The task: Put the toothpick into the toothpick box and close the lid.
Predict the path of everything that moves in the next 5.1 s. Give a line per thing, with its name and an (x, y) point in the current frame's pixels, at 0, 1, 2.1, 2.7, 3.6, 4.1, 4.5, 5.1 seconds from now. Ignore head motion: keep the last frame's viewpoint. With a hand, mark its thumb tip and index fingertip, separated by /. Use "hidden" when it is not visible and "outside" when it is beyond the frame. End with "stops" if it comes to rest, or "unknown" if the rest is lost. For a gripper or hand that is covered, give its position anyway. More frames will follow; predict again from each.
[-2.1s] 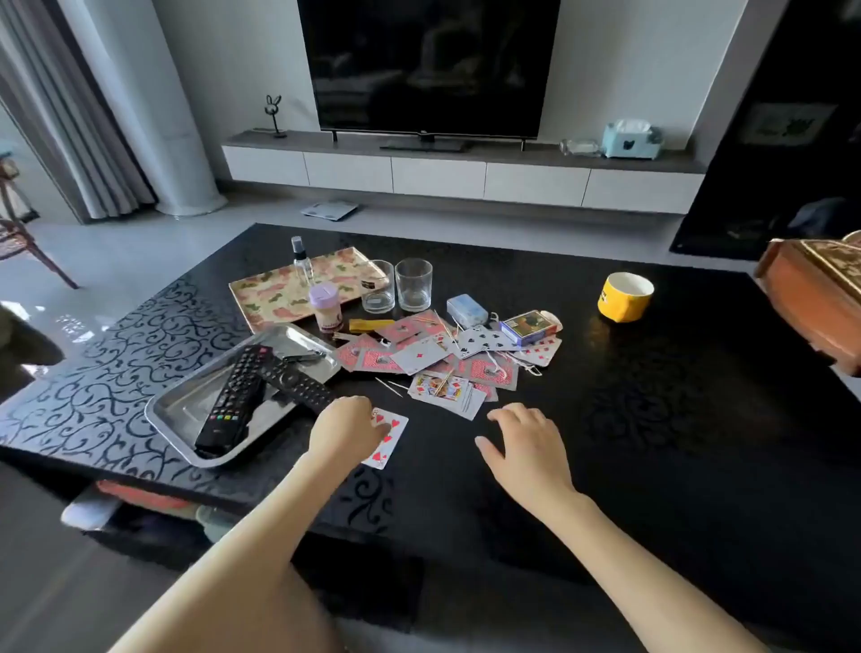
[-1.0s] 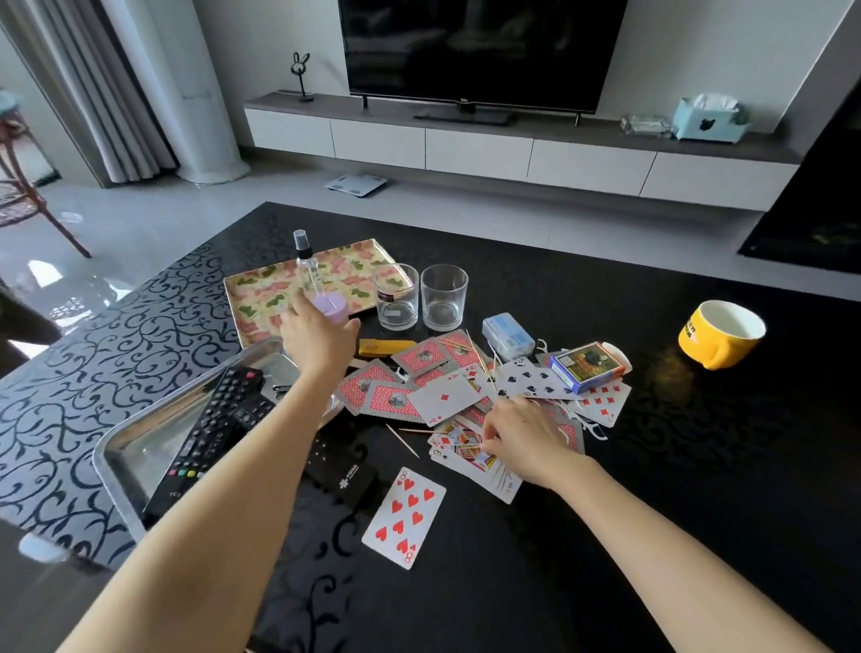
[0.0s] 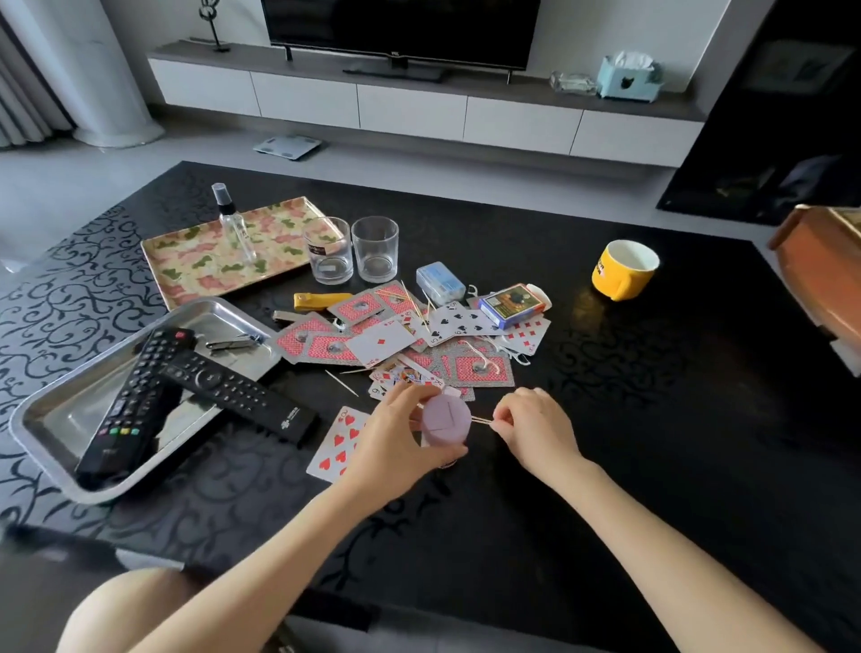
clear toothpick container: (443, 443) hidden (450, 471) stops
round purple lid: (445, 417) (462, 460) (588, 496) stops
wooden toothpicks: (482, 420) hidden (503, 448) (463, 444) (444, 417) (450, 421) (445, 450) hidden
left hand: (469, 446)/(443, 390) (487, 493)/(476, 442) (441, 481)/(447, 429) (363, 379)/(364, 376) (383, 373)/(384, 375) (462, 409)/(441, 382) (441, 434)/(440, 431) (419, 375)/(420, 377)
right hand: (489, 410)/(492, 404) (434, 469)/(456, 420) (512, 445)/(517, 432) (482, 430)/(465, 434) (442, 385)/(444, 363) (457, 391)/(453, 393) (444, 445)/(441, 421) (459, 378)/(453, 376)

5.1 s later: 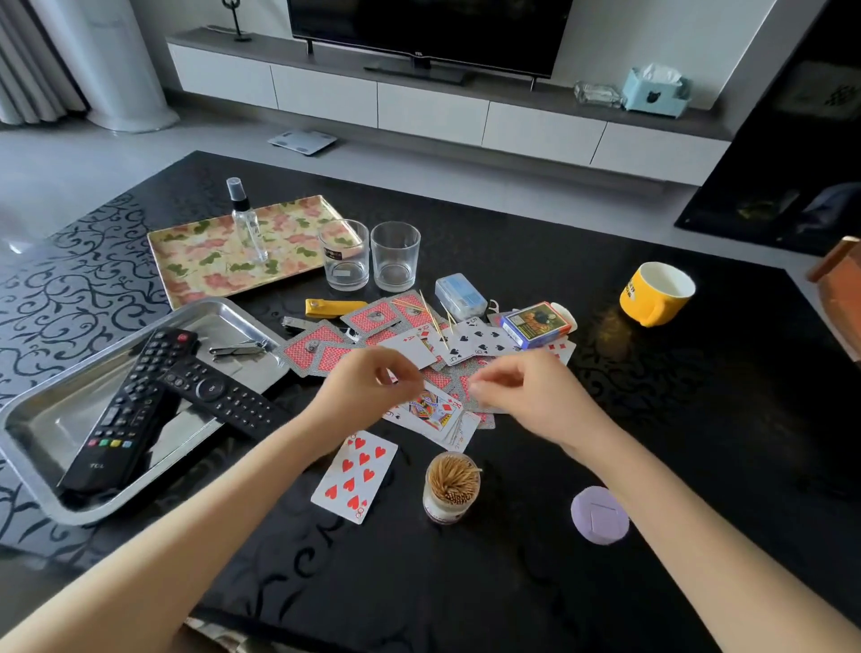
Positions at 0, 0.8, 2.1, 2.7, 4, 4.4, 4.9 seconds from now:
left hand: (425, 380)/(425, 383) (411, 296)/(422, 293) (453, 365)/(456, 379) (453, 462)/(445, 469) (381, 327)/(383, 346) (354, 297)/(361, 295) (366, 291)/(371, 284)
right hand: (466, 385)/(460, 383) (448, 314)/(459, 309) (481, 420)/(486, 418) (460, 433)/(457, 442) (455, 335)/(456, 333) (465, 319)/(473, 306) (425, 287)/(435, 283)

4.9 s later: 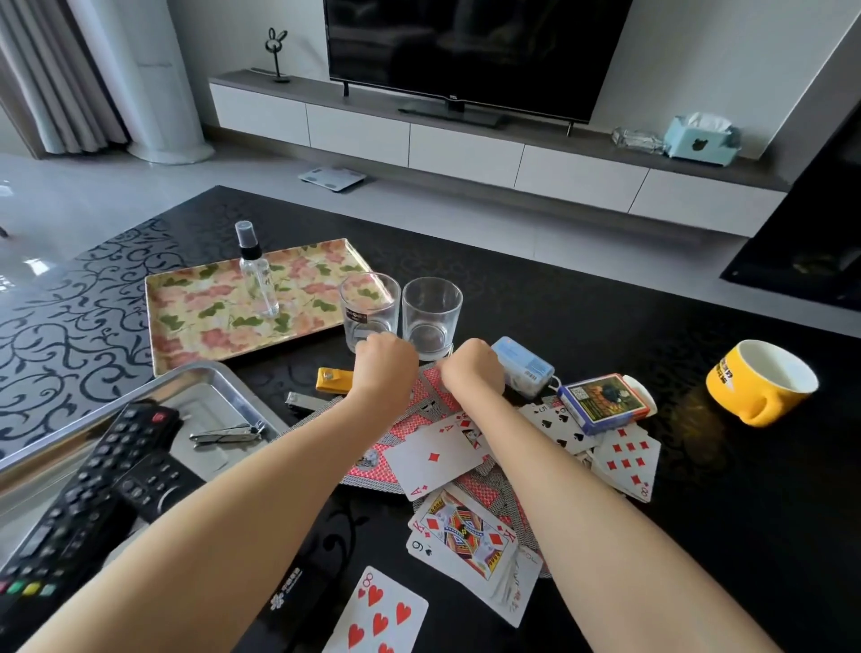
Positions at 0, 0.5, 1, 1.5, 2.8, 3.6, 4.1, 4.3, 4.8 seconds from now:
left hand: (382, 368)/(389, 358) (412, 354)/(409, 355) (475, 624)/(492, 628) outside/(507, 639) outside (480, 625)/(519, 627) outside outside outside
right hand: (455, 363)/(467, 357) (461, 367)/(462, 376) outside outside/(508, 652) outside/(645, 644) outside/(560, 601) outside/(511, 633) outside/(489, 652) outside

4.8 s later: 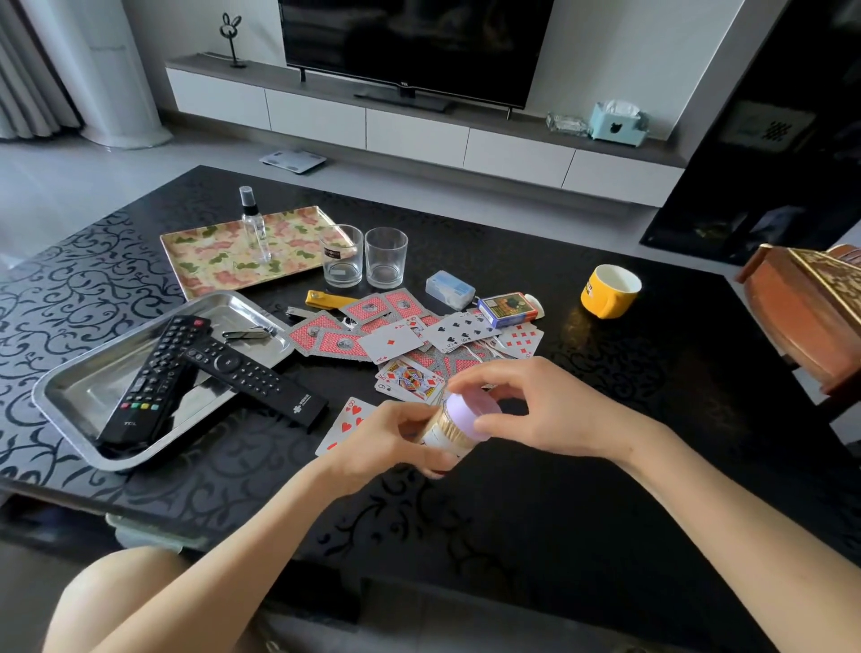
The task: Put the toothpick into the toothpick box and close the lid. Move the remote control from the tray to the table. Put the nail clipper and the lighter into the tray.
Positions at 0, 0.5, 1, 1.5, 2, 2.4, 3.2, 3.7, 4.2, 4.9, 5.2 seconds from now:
clear toothpick container: (445, 440) (448, 443) (450, 448) (483, 419) (568, 439) stops
round purple lid: (472, 412) (476, 410) (482, 414) (511, 391) (503, 386) stops
black remote with colored buttons: (155, 382) (155, 382) (155, 382) (155, 382) (186, 366) (202, 353) (423, 296) (580, 354) (628, 403) (602, 393) (602, 393)
slim black remote with white logo: (256, 381) (256, 381) (256, 381) (256, 381) (256, 381) (277, 366) (509, 304) (634, 392) (664, 390) (647, 407) (647, 407)
shiny metal nail clipper: (246, 335) (246, 335) (246, 335) (246, 335) (246, 335) (246, 335) (246, 335) (246, 335) (246, 335) (246, 335) (260, 320)
left hand: (454, 463)/(459, 442) (463, 469)/(465, 453) (466, 471)/(471, 455) (466, 432)/(465, 393) (241, 383)/(215, 360) (202, 389)/(168, 382) (434, 313)/(399, 300) (603, 387)/(578, 362) (645, 376)/(627, 370) (275, 359)/(273, 332) (252, 329)/(248, 312)
right hand: (472, 420)/(440, 385) (475, 412)/(444, 380) (476, 426)/(457, 392) (497, 407)/(490, 376) (451, 404)/(462, 373) (301, 403)/(332, 372) (499, 337)/(533, 357) (629, 414)/(657, 442) (693, 385)/(694, 382) (315, 398)/(324, 356) (309, 358)/(298, 329)

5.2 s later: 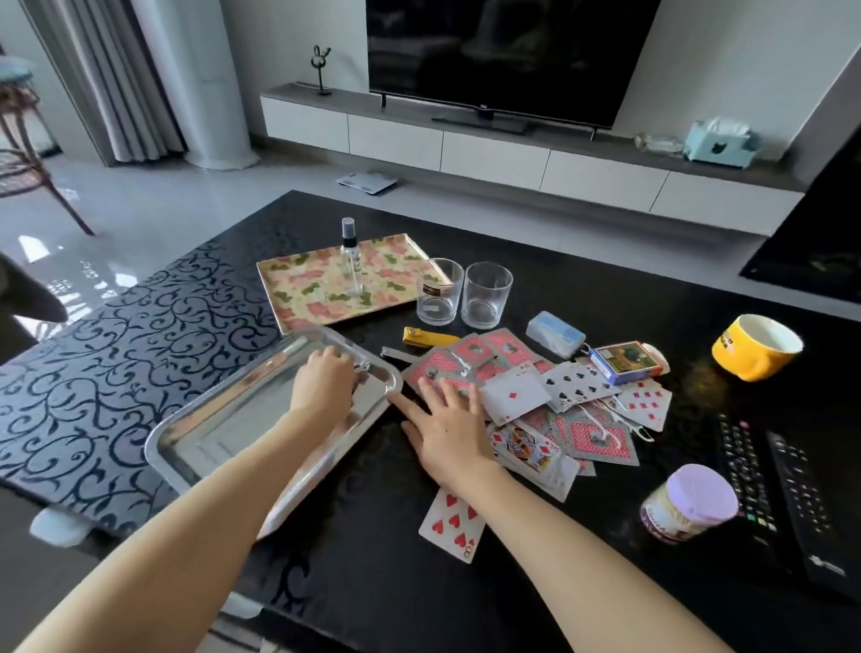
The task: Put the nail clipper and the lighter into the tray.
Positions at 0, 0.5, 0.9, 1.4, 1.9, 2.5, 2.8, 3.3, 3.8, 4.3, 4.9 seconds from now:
clear toothpick container: (674, 513) (674, 513) (674, 513) (646, 495) (433, 401) (350, 364) stops
round purple lid: (701, 494) (701, 494) (701, 494) (584, 440) (436, 371) (347, 338) stops
steel tray: (273, 424) (333, 433) (315, 429) (366, 419) (371, 457) (338, 462) (342, 444) stops
yellow lighter: (430, 338) (430, 338) (430, 338) (430, 338) (430, 338) (430, 338) (403, 345) (431, 360) (376, 389) (381, 385) (378, 379)
shiny metal nail clipper: (358, 374) (423, 376) (452, 408) (471, 416) stops
flat silver nail clipper: (400, 355) (400, 355) (400, 355) (400, 355) (400, 355) (400, 355) (400, 355) (400, 355) (400, 355) (406, 343) (390, 397)
bunch of playing cards: (533, 452) (534, 446) (505, 428) (564, 434) stops
eight of hearts card: (455, 521) (432, 496) (478, 487) (514, 502) stops
left hand: (346, 379)/(342, 361) (421, 374)/(413, 374) (451, 402)/(439, 399) (443, 426)/(424, 402) (380, 412)/(375, 390) (342, 401)/(313, 385) (366, 383)/(367, 397) (365, 375)/(368, 387) (364, 396)/(356, 402) (370, 399)/(366, 395) (366, 394)/(369, 388)
right hand: (404, 416)/(393, 383) (419, 444)/(438, 406) (490, 476)/(483, 434) (655, 468)/(666, 423) (427, 388)/(429, 357) (348, 334)/(357, 311) (412, 354)/(410, 338) (436, 361)/(433, 368) (387, 387)/(391, 395) (402, 343)/(418, 346) (392, 385)/(405, 380)

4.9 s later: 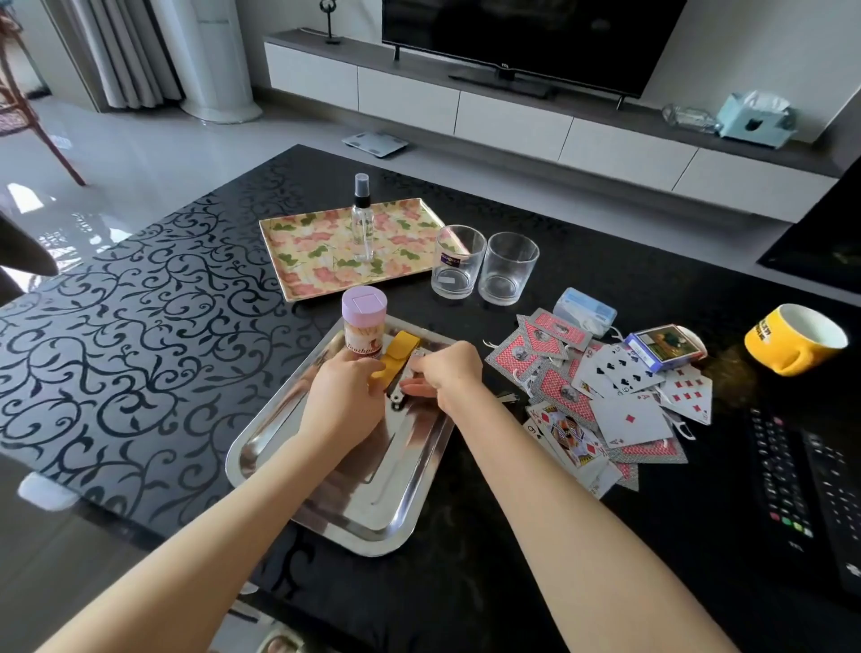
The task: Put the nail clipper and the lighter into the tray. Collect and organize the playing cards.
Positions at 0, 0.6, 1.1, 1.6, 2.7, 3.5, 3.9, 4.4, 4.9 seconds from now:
shiny metal nail clipper: (507, 397) (482, 381) (459, 366) (430, 367) stops
bunch of playing cards: (573, 444) (573, 444) (573, 444) (573, 444) (602, 469) (673, 504) (676, 549) (684, 574) (656, 562)
left hand: (382, 372)/(384, 364) (419, 392)/(395, 376) (409, 375)/(392, 375) (402, 379)/(385, 383) (583, 442)/(558, 419) (636, 477)/(642, 458) (631, 543)/(640, 497) (661, 513)/(654, 507) (578, 542)/(599, 511)
right hand: (412, 362)/(425, 356) (478, 378)/(481, 366) (458, 369)/(464, 386) (467, 351)/(472, 357) (586, 458)/(644, 428) (686, 509)/(724, 422) (694, 574)/(692, 503) (683, 587)/(663, 555) (667, 588)/(654, 546)

